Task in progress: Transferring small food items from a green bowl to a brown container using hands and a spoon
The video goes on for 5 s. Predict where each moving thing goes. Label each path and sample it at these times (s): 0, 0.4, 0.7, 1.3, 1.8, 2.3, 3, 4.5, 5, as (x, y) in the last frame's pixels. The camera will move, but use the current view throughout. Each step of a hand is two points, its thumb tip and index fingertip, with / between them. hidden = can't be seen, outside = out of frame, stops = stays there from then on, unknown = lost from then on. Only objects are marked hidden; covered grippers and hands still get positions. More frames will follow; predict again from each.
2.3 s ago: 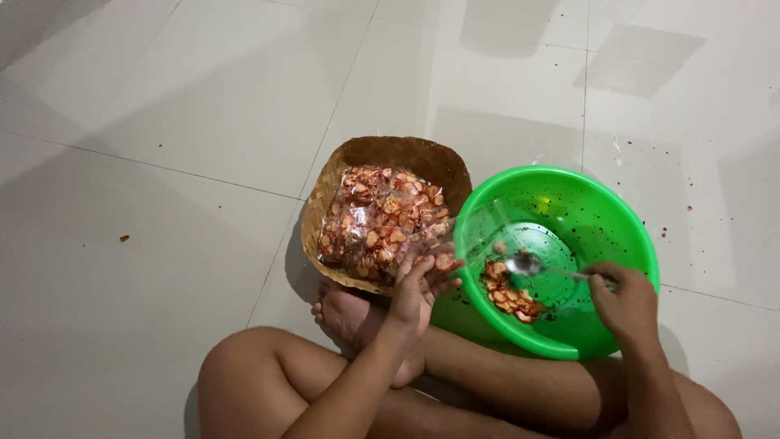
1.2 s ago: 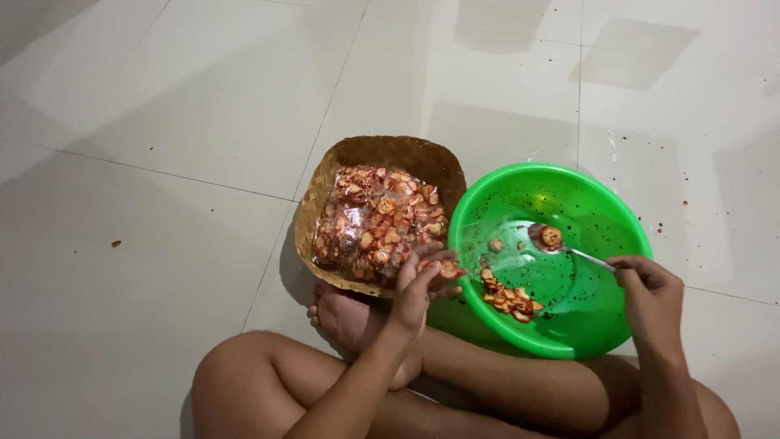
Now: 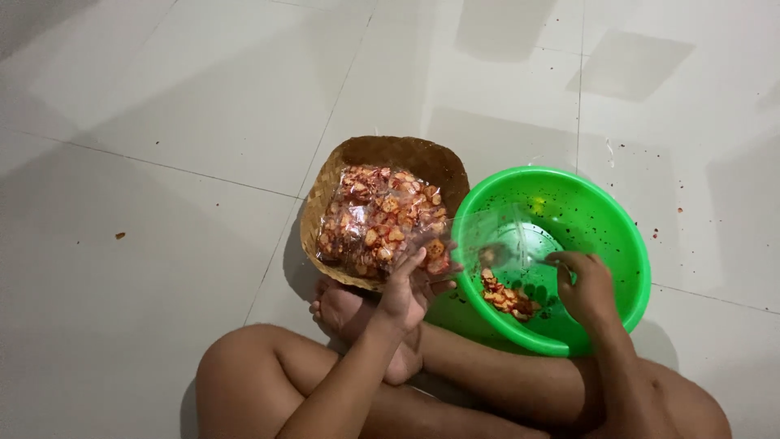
metal spoon: (522, 259) (531, 290) (544, 268) (538, 283) (543, 281) (544, 258) (583, 257) (578, 259) (588, 245)
small clear plastic bag of snacks: (470, 244) (469, 248) (463, 243) (459, 245) (465, 250) (478, 260) stops
left hand: (422, 251)/(430, 236) (426, 251)/(433, 235) (426, 252)/(427, 234) (424, 253)/(426, 235) (430, 255)/(433, 240) (446, 260)/(450, 246) (441, 265)/(453, 251) (444, 261)/(450, 247) (430, 259)/(448, 250)
right hand: (561, 269)/(548, 260) (570, 283)/(558, 281) (590, 277)/(577, 270) (571, 284)/(560, 280) (592, 282)/(576, 280) (597, 270)/(583, 261) (635, 275)/(622, 262) (636, 278)/(617, 266) (650, 277)/(631, 262)

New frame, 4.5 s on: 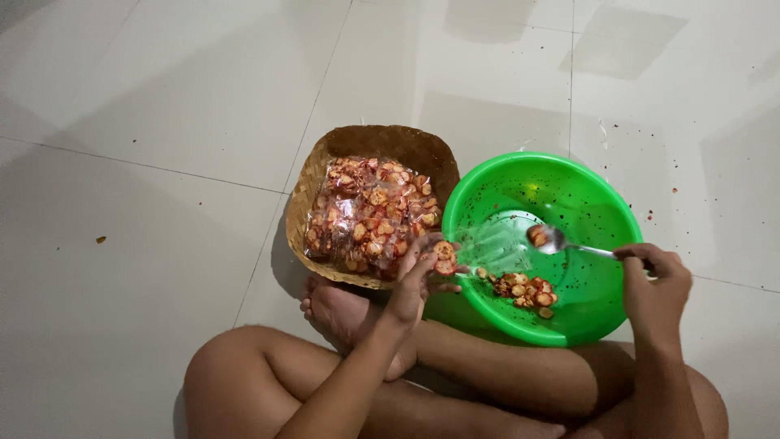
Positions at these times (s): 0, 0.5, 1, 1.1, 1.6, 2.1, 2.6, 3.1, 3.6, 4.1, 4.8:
metal spoon: (573, 246) (584, 232) (566, 274) (545, 280) (538, 265) (526, 266) (527, 283) (533, 283) (550, 249) (571, 238) (557, 250)
left hand: (435, 254)/(442, 239) (421, 252)/(440, 242) (420, 251)/(440, 239) (420, 250)/(440, 238) (418, 248)/(433, 237) (423, 255)/(435, 242) (422, 253)/(435, 241) (426, 254)/(438, 237) (434, 259)/(440, 239) (424, 256)/(438, 238) (419, 255)/(442, 243)
right hand: (632, 264)/(613, 252) (648, 264)/(628, 249) (608, 271)/(601, 272) (582, 272)/(572, 272) (580, 267)/(571, 261) (558, 269)/(552, 263) (567, 282)/(555, 273) (577, 280)/(562, 280) (599, 260)/(587, 254) (631, 261)/(619, 255) (604, 265)/(590, 254)

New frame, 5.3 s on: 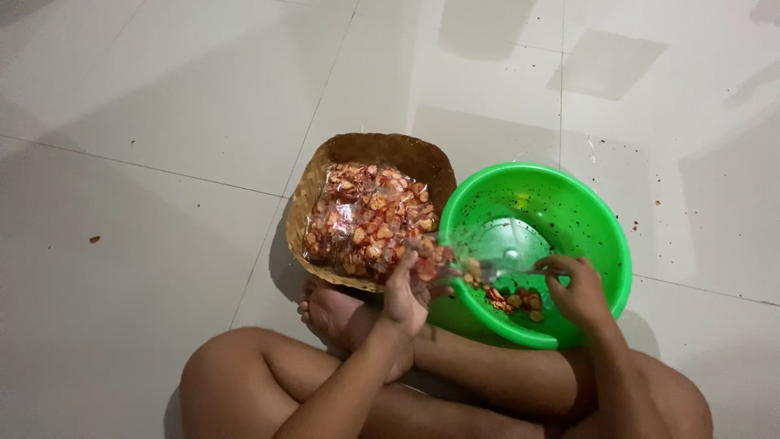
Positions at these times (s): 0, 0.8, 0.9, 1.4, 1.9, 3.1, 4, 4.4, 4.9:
metal spoon: (512, 271) (559, 253) (563, 251) (552, 251) (576, 260) (547, 282) (553, 288) (534, 281) (520, 283)
small clear plastic bag of snacks: (453, 255) (455, 253) (458, 253) (457, 261) (441, 271) (415, 277) (434, 277) stops
left hand: (416, 251)/(431, 243) (425, 260)/(420, 237) (429, 262)/(423, 236) (429, 258)/(429, 243) (416, 255)/(435, 248) (387, 268)/(403, 266) (403, 269)/(421, 263) (409, 269)/(429, 264) (405, 267)/(430, 259)
right hand: (548, 273)/(536, 265) (608, 267)/(593, 259) (613, 268)/(595, 258) (613, 275)/(597, 268) (621, 289)/(610, 279) (575, 294)/(571, 288) (591, 287)/(589, 285) (568, 281)/(564, 277) (558, 284)/(551, 282)

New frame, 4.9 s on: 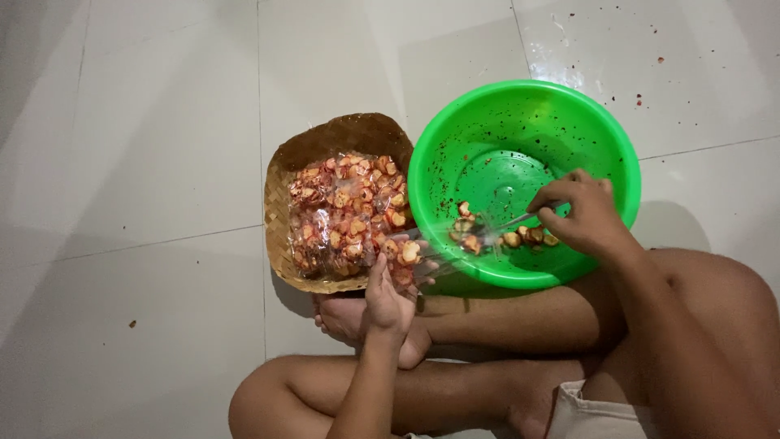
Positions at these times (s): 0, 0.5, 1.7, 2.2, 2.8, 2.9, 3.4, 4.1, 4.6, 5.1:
metal spoon: (502, 226) (515, 225) (557, 171) (492, 219) (547, 181) (548, 180) (532, 183) (519, 238) (505, 207) (522, 192)
small clear plastic bag of snacks: (419, 252) (412, 241) (415, 251) (428, 245) (406, 241) (406, 239) (417, 240) (416, 241) (418, 239) (407, 237)
left hand: (379, 256)/(405, 236) (374, 260)/(398, 236) (379, 258)/(394, 238) (409, 249)/(397, 226) (392, 247)/(389, 227) (387, 249)/(385, 229) (395, 252)/(401, 231) (397, 246)/(394, 227) (405, 248)/(401, 230) (387, 248)/(385, 230)
right hand: (541, 212)/(534, 213) (561, 211)/(547, 210) (623, 185)/(601, 172) (550, 205)/(533, 205) (611, 182)/(591, 176) (611, 183)/(590, 176) (576, 192)/(556, 181) (575, 223)/(550, 229) (569, 209)/(545, 201) (592, 196)/(570, 194)

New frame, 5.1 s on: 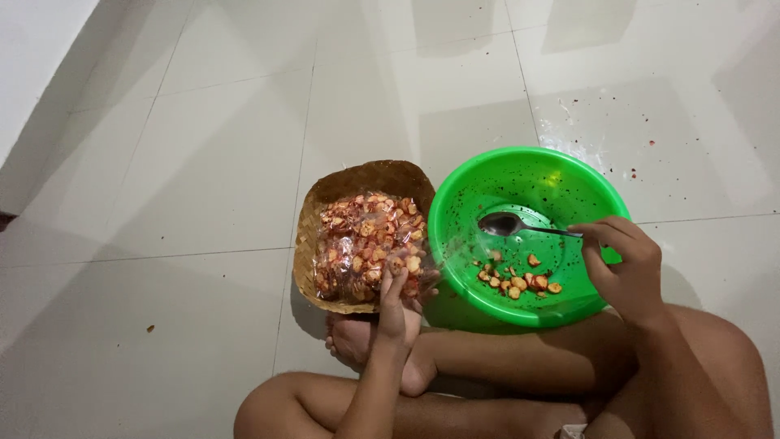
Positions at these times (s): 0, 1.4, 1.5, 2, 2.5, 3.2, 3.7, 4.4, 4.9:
metal spoon: (530, 228) (526, 279) (528, 271) (512, 254) (509, 254) (571, 214) (556, 234) (553, 233) (541, 216)
small clear plastic bag of snacks: (425, 261) (433, 263) (430, 267) (440, 265) (435, 269) (431, 267) (446, 278) (422, 265) (423, 260)
left hand: (406, 268)/(406, 253) (400, 269)/(404, 253) (401, 270)/(403, 253) (413, 274)/(412, 255) (420, 273)/(416, 257) (409, 272)/(416, 255) (428, 282)/(431, 259) (399, 268)/(393, 251) (405, 268)/(398, 250)
right hand: (590, 237)/(571, 232) (574, 272)/(552, 277) (583, 268)/(561, 271) (561, 259)/(542, 249) (564, 256)/(544, 255) (636, 245)/(614, 232) (596, 247)/(584, 235) (574, 249)/(562, 240) (570, 238)/(556, 227)

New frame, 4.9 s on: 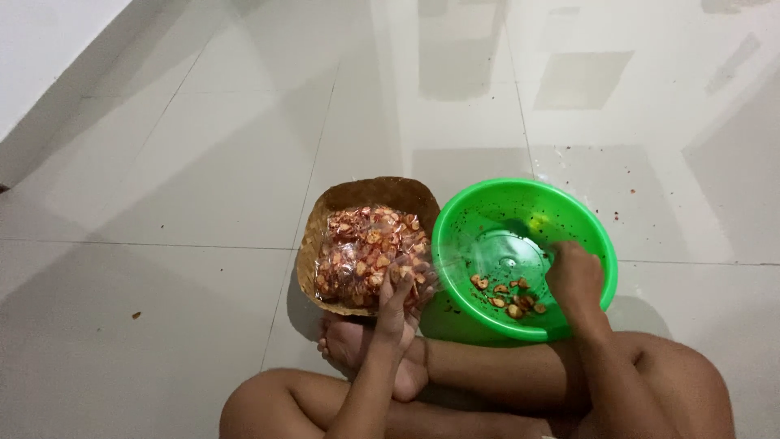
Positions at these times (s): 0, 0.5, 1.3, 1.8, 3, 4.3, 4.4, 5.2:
metal spoon: (536, 241) (537, 246) (503, 263) (535, 259) (523, 295) (525, 268) (514, 270) (554, 269)
small clear plastic bag of snacks: (428, 268) (429, 269) (421, 271) (414, 273) (427, 274) (438, 278) stops
left hand: (410, 273)/(404, 258) (409, 274)/(405, 262) (403, 274)/(397, 261) (399, 271)/(391, 262) (408, 271)/(398, 260) (429, 278)/(420, 264) (433, 281)/(423, 266) (417, 276)/(424, 264)
right hand: (561, 263)/(549, 253) (566, 266)/(555, 251) (543, 259)/(527, 261) (574, 262)/(565, 262) (554, 287)/(545, 282) (567, 269)/(559, 264) (554, 273)/(543, 267) (590, 267)/(581, 268)

